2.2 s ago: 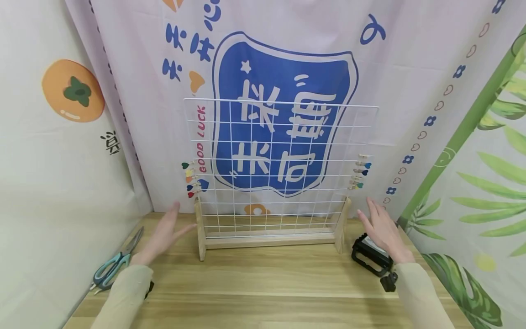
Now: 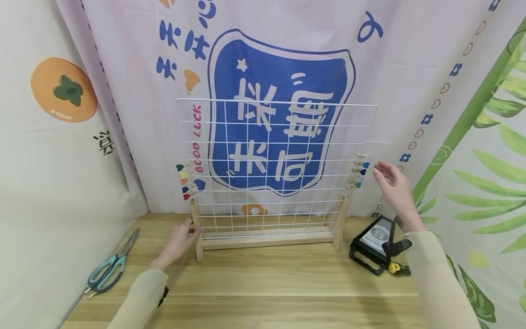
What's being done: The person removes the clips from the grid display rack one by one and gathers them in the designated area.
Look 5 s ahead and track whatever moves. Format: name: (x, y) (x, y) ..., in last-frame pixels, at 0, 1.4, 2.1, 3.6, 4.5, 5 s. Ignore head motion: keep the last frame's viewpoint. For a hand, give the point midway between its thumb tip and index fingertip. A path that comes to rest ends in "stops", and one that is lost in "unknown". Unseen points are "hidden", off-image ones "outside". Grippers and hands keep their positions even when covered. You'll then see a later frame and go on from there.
white heart clip: (362, 157) (364, 157) (364, 157) (378, 167) (341, 219) (320, 245)
right hand: (369, 165) (363, 156) (364, 156) (377, 167) (339, 219) (317, 243)

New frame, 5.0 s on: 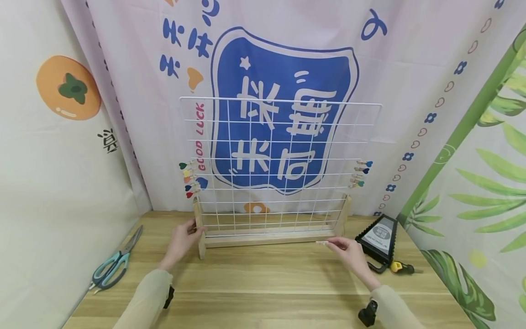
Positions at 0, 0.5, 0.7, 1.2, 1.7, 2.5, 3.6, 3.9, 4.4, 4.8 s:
white heart clip: (322, 243) (316, 260) stops
blue heart clip: (366, 164) (366, 164) (366, 164) (366, 164) (366, 164) (366, 163) (369, 165) (371, 173) (349, 213) (327, 251)
right hand: (319, 242) (312, 257) (311, 259) (311, 261) (332, 221) (365, 163) (368, 163) (369, 172) (347, 214) (324, 250)

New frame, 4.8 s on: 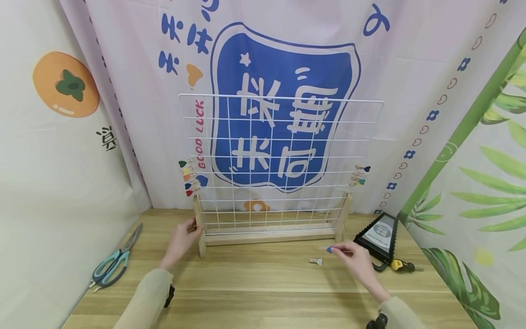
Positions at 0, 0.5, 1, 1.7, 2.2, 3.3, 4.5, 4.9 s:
blue heart clip: (328, 249) (317, 269) stops
navy heart clip: (364, 169) (364, 169) (364, 169) (364, 169) (364, 169) (364, 170) (354, 221) (334, 257)
right hand: (324, 249) (313, 265) (314, 269) (321, 255) (361, 188) (363, 169) (351, 221) (330, 256)

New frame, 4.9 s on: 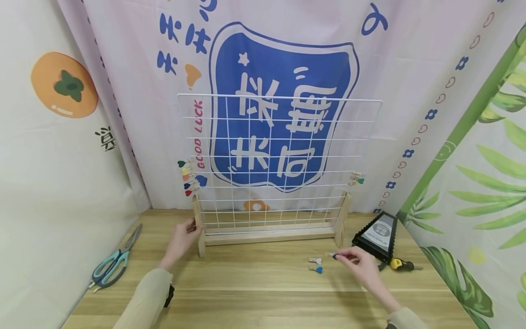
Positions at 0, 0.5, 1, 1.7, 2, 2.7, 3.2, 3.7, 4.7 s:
navy heart clip: (333, 256) (319, 278) stops
pale grey heart clip: (359, 175) (359, 175) (359, 175) (359, 175) (359, 175) (359, 174) (359, 174) (362, 175) (337, 241)
right hand: (329, 255) (315, 275) (314, 278) (327, 245) (346, 207) (358, 173) (357, 174) (360, 175) (335, 243)

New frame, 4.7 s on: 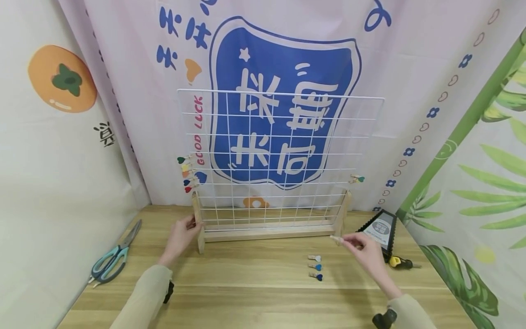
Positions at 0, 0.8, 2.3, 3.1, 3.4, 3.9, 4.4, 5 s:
pale grey heart clip: (337, 239) (316, 286) stops
green heart clip: (359, 178) (359, 178) (359, 179) (359, 179) (358, 180) (364, 181) (353, 211) (335, 252)
right hand: (335, 241) (310, 284) (357, 180) (356, 180) (356, 180) (363, 183) (350, 211) (332, 251)

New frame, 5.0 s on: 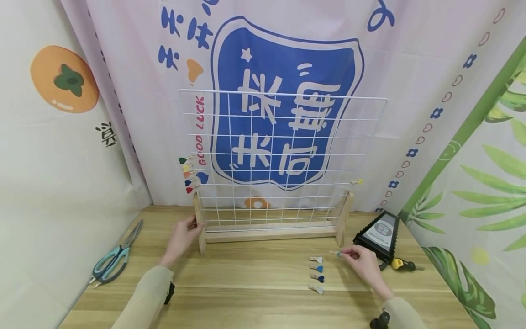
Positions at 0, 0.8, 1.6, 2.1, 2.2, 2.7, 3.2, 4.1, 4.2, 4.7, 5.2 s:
yellow heart clip: (357, 182) (357, 182) (357, 182) (358, 183) (358, 184) (359, 184) (359, 185) (354, 214) (351, 223) (339, 260) (337, 271)
right hand: (334, 252) (331, 257) (355, 184) (355, 182) (355, 183) (355, 185) (355, 186) (353, 216) (350, 224) (337, 259) (332, 269)

